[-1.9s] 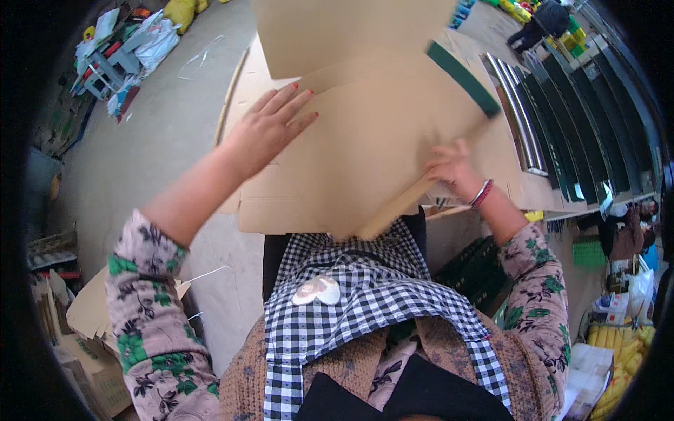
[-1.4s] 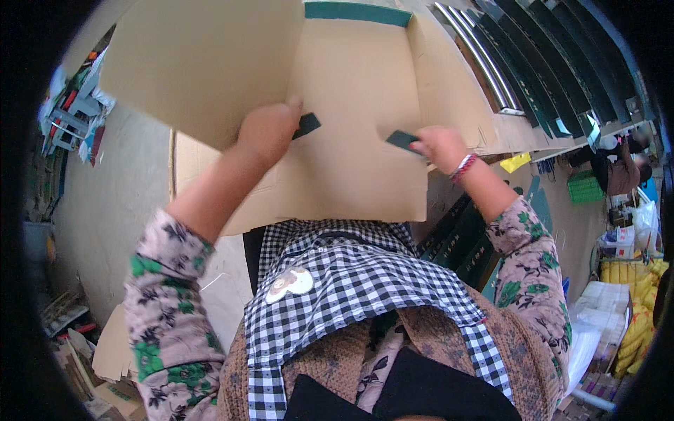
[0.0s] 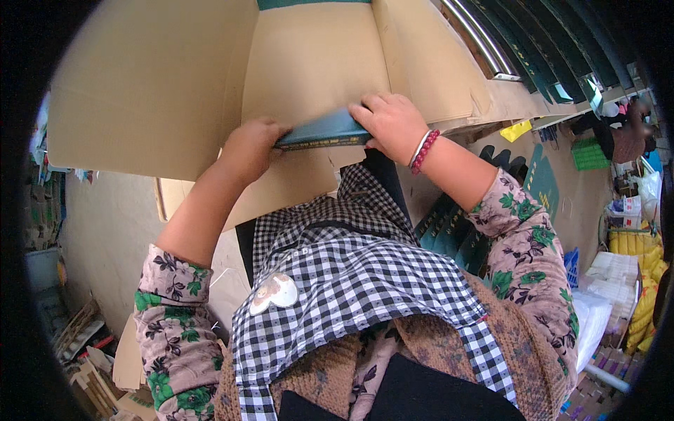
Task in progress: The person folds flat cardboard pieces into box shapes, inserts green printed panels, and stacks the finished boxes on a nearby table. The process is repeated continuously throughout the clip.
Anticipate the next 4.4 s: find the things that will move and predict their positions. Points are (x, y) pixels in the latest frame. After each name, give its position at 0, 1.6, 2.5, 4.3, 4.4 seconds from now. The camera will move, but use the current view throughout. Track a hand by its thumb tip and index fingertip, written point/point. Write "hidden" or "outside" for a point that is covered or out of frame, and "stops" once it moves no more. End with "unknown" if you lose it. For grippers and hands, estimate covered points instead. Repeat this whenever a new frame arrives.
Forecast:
green printed cardboard box: (305, 68) (528, 178) (555, 225) stops
green printed cardboard box: (284, 184) (284, 184) (284, 184) (274, 75) (274, 74)
right hand: (369, 142)/(362, 118) (529, 253)/(530, 236) (524, 324)/(522, 323) (455, 75)/(440, 71) (451, 74)/(436, 71)

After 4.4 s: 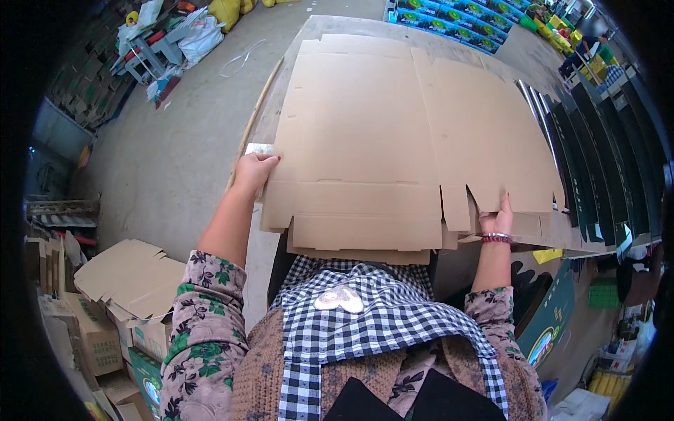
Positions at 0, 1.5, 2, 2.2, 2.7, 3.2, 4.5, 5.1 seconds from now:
green printed cardboard box: (395, 137) (431, 165) (419, 184) (415, 170) (415, 159) (401, 150) (412, 186) (451, 178)
left hand: (277, 157)/(273, 160) (312, 184)/(319, 169) (305, 219)/(325, 184) (320, 186)/(319, 174) (337, 197)/(340, 182) (326, 215)/(328, 211) (307, 151)/(316, 143) (371, 168)/(371, 165)
right hand: (509, 192)/(500, 185) (472, 188)/(457, 182) (462, 193)/(451, 193) (472, 193)/(457, 193) (418, 203)/(416, 188) (421, 213)/(415, 212) (432, 260)/(424, 239) (468, 219)/(474, 220)

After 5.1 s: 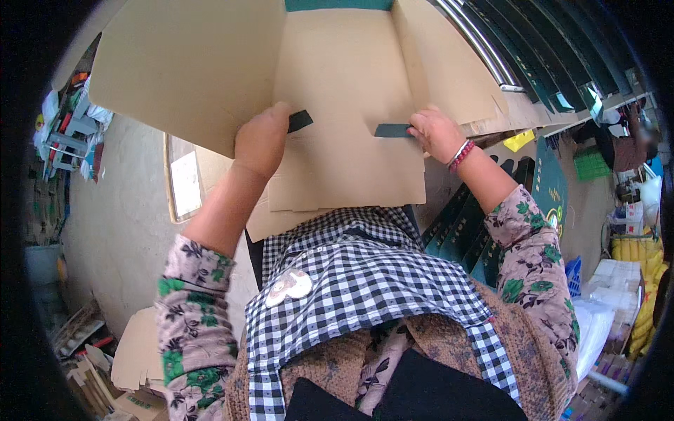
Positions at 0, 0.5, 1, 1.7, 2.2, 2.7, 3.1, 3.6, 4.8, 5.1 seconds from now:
green printed cardboard box: (332, 89) (339, 92) (340, 93) (325, 73) (322, 91) (335, 110) (374, 131) (486, 166) (539, 179) (539, 179)
green printed cardboard box: (458, 79) (458, 79) (458, 79) (458, 79) (458, 79) (458, 79) (458, 79) (458, 79) (458, 79) (321, 60)
left hand: (278, 125)/(276, 123) (303, 203)/(303, 140) (306, 196)/(303, 155) (314, 129)/(311, 108) (275, 172)/(282, 163) (214, 111)/(205, 96) (228, 117)/(227, 92) (585, 69)/(607, 51) (248, 100)/(239, 92) (198, 152)/(193, 146)
right hand: (409, 130)/(417, 127) (401, 135)/(409, 134) (394, 139)/(402, 137) (393, 119)/(404, 101) (393, 163)/(382, 161) (328, 188)/(328, 151) (464, 165)/(461, 147) (541, 238)/(546, 223) (514, 133)/(514, 130) (449, 70)/(467, 77)

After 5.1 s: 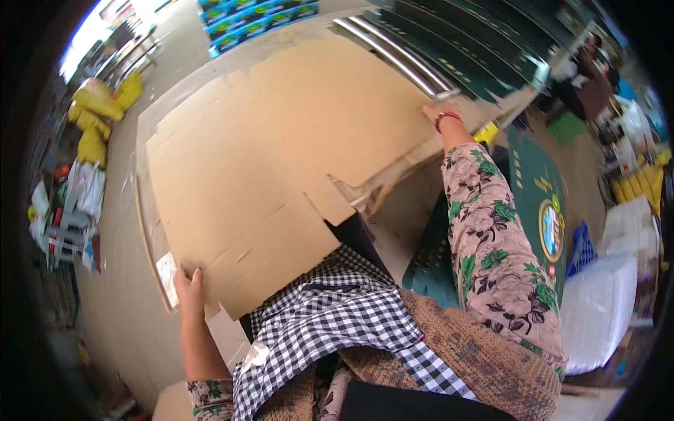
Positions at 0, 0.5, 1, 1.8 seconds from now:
green printed cardboard box: (284, 158) (237, 173) (250, 171) (230, 225)
left hand: (197, 268)/(190, 261) (187, 268)/(169, 263) (193, 262)/(195, 260) (210, 286)/(199, 255)
right hand: (419, 108)/(439, 108) (452, 84)/(450, 81) (369, 136)/(360, 135) (327, 201)/(319, 177)

